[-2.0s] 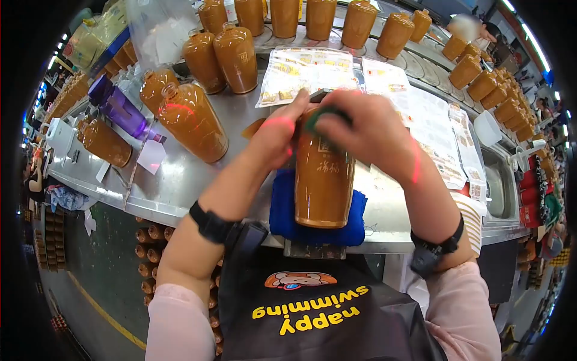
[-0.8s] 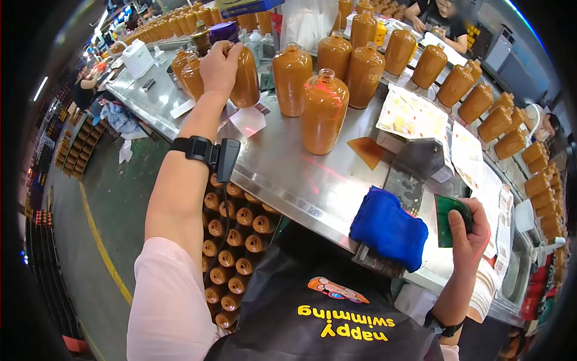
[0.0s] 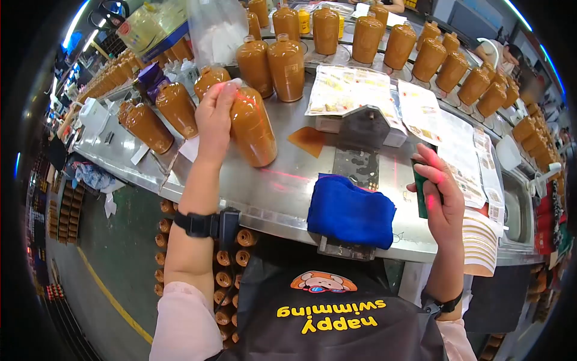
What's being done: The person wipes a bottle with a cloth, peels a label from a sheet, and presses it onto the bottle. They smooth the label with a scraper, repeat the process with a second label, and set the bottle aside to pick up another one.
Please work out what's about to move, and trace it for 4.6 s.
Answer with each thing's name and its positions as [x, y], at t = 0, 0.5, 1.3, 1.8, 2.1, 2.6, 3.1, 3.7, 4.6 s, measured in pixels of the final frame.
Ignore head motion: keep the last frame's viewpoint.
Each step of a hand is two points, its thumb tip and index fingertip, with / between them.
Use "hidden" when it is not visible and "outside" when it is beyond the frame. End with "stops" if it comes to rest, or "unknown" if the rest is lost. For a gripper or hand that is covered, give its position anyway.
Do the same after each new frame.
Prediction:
brown ceramic bottle: [252, 126] [361, 192] [362, 175] stops
green scraper: [421, 188] hidden hidden hidden hidden hidden hidden hidden [405, 164]
gold character label: hidden hidden hidden [434, 111] [459, 148] [418, 149] [377, 159] stops
left hand: [228, 83]/[239, 81] [345, 115]/[370, 134] [361, 125]/[362, 118] [362, 143]/[351, 123] [363, 144]/[357, 129] [362, 141]/[367, 130] [381, 175]/[347, 130] [380, 177]/[347, 130] [376, 168]/[350, 129]
right hand: [425, 183]/[417, 166] [374, 249]/[389, 196] [441, 145]/[441, 131] [451, 109]/[451, 110] [468, 145]/[471, 146] [440, 137]/[447, 132] [388, 136]/[393, 130] [384, 134]/[392, 128] [389, 170]/[398, 134]

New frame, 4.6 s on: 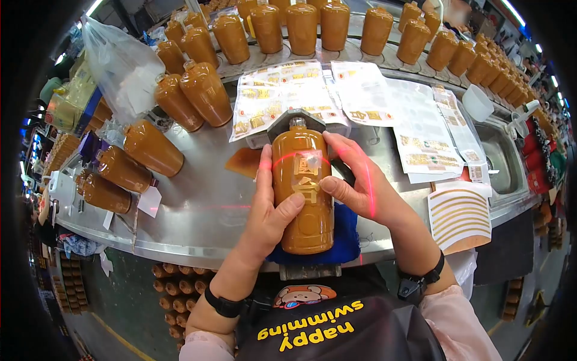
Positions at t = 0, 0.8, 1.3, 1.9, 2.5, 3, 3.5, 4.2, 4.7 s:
green scraper: [343, 171] [340, 167] [341, 180] [355, 171] [357, 158] [353, 174] [345, 174] hidden hidden
gold character label: [306, 178] [306, 178] [305, 178] [306, 179] [306, 179] [307, 179] [306, 179] [309, 181] [398, 112]
left hand: [302, 193]/[272, 147] [293, 189]/[271, 149] [300, 186]/[273, 148] [302, 163]/[295, 133] [299, 157]/[302, 133] [292, 155]/[298, 134] [296, 171]/[297, 149] [303, 159]/[306, 152] [288, 167]/[290, 143]
right hand: [322, 187]/[329, 135] [321, 193]/[327, 137] [317, 201]/[329, 137] [333, 186]/[339, 138] [344, 167]/[341, 128] [349, 158]/[343, 146] [339, 158]/[330, 145] [318, 161]/[322, 144] [417, 96]/[422, 98]

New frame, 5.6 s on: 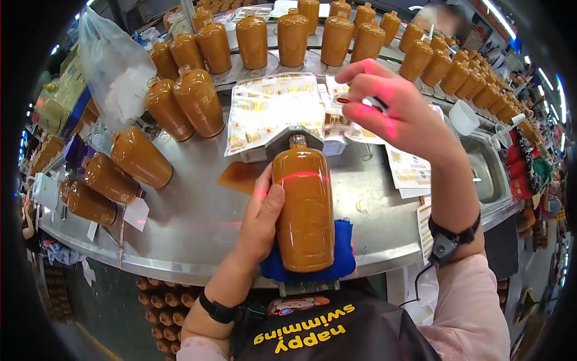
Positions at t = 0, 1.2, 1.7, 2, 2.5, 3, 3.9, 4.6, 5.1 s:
green scraper: [379, 103] hidden hidden [350, 161] [345, 198] stops
gold character label: [337, 116] [309, 199] stops
left hand: [283, 184]/[290, 157] [308, 212]/[274, 166] [306, 212]/[275, 166] [307, 212]/[275, 165] [307, 211]/[274, 164] [301, 204]/[273, 164] [306, 184]/[276, 154] [299, 181]/[276, 153] [302, 196]/[272, 156]
right hand: [349, 112]/[359, 106] [312, 170]/[321, 164] [312, 171]/[321, 164] [326, 162]/[325, 148] [331, 208]/[328, 161] [323, 212]/[329, 159] [321, 211]/[331, 158] [323, 208]/[329, 159] [320, 215]/[329, 160]

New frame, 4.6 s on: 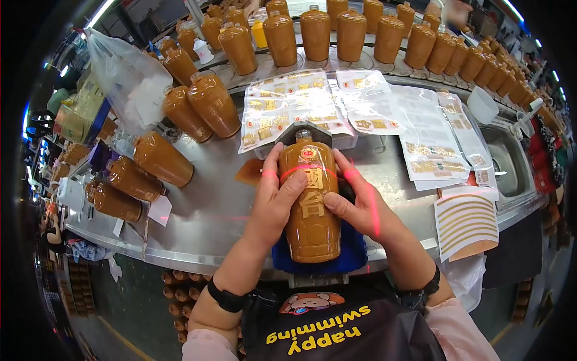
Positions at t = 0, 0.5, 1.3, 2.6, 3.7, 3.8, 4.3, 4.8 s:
green scraper: [346, 190] [347, 193] [347, 192] [348, 150] hidden hidden hidden [354, 170]
left hand: [300, 173]/[284, 148] [303, 187]/[279, 151] [303, 149]/[295, 139] [308, 197]/[319, 178] [305, 152]/[297, 142] [306, 151]/[298, 143] [317, 177]/[319, 155] [302, 152]/[306, 137]
right hand: [324, 199]/[334, 151] [322, 206]/[335, 153] [322, 206]/[337, 153] [342, 138]/[343, 123] [354, 157]/[338, 132] [346, 178]/[322, 153] [347, 178]/[332, 145] [349, 171]/[337, 141]

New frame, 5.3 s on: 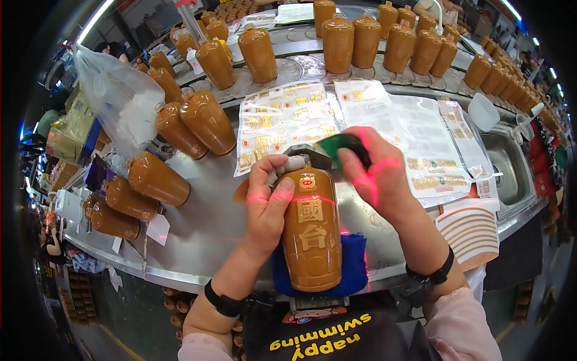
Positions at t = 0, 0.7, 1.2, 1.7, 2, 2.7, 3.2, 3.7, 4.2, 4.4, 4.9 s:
green scraper: [343, 149] [345, 211] [349, 214] [339, 213] [334, 225] [369, 224] hidden hidden hidden hidden hidden
gold character label: [311, 222] [310, 215] [311, 215] [311, 222] [311, 217] [311, 218] [306, 218] [303, 217] [297, 220] [298, 219] [306, 214]
left hand: [288, 182]/[287, 159] [307, 257]/[317, 229] [320, 260]/[332, 230] [303, 221]/[304, 183] [286, 257]/[274, 215] [332, 285]/[341, 253] [316, 287]/[281, 245] [312, 284]/[277, 241] [309, 287]/[272, 241] [309, 286]/[272, 240] [315, 287]/[279, 242]
right hand: [337, 160]/[338, 143] [345, 203]/[340, 194] [352, 202]/[345, 194] [339, 212]/[339, 195] [331, 230]/[332, 212] [366, 221]/[369, 207] [312, 201]/[320, 184] [460, 177]/[452, 162] [454, 159]/[456, 158] [461, 175]/[464, 172] [459, 178]/[465, 184]

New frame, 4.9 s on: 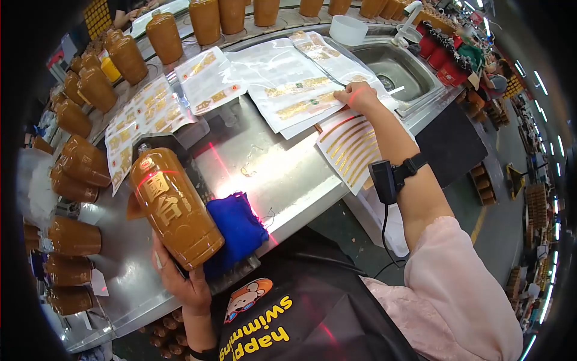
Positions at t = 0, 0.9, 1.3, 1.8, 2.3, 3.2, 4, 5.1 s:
green scraper: hidden hidden [222, 102] [239, 199] [245, 199] [246, 199] [219, 204] [218, 208]
gold band label with green emblem: [311, 104] [319, 58] [185, 137] [193, 232] [197, 226] stops
left hand: [200, 261]/[155, 233] [200, 263]/[158, 234] [140, 260]/[112, 204] [167, 255]/[168, 260] [165, 242]/[167, 252] [165, 242]/[164, 254] [178, 245]/[146, 214] [177, 257]/[146, 215]
right hand: [332, 94]/[345, 98] [327, 56]/[330, 54] [190, 130]/[201, 118] [214, 214]/[222, 207] [221, 211]/[226, 208] [225, 214]/[229, 210] [199, 231]/[212, 206] [206, 241]/[211, 204]

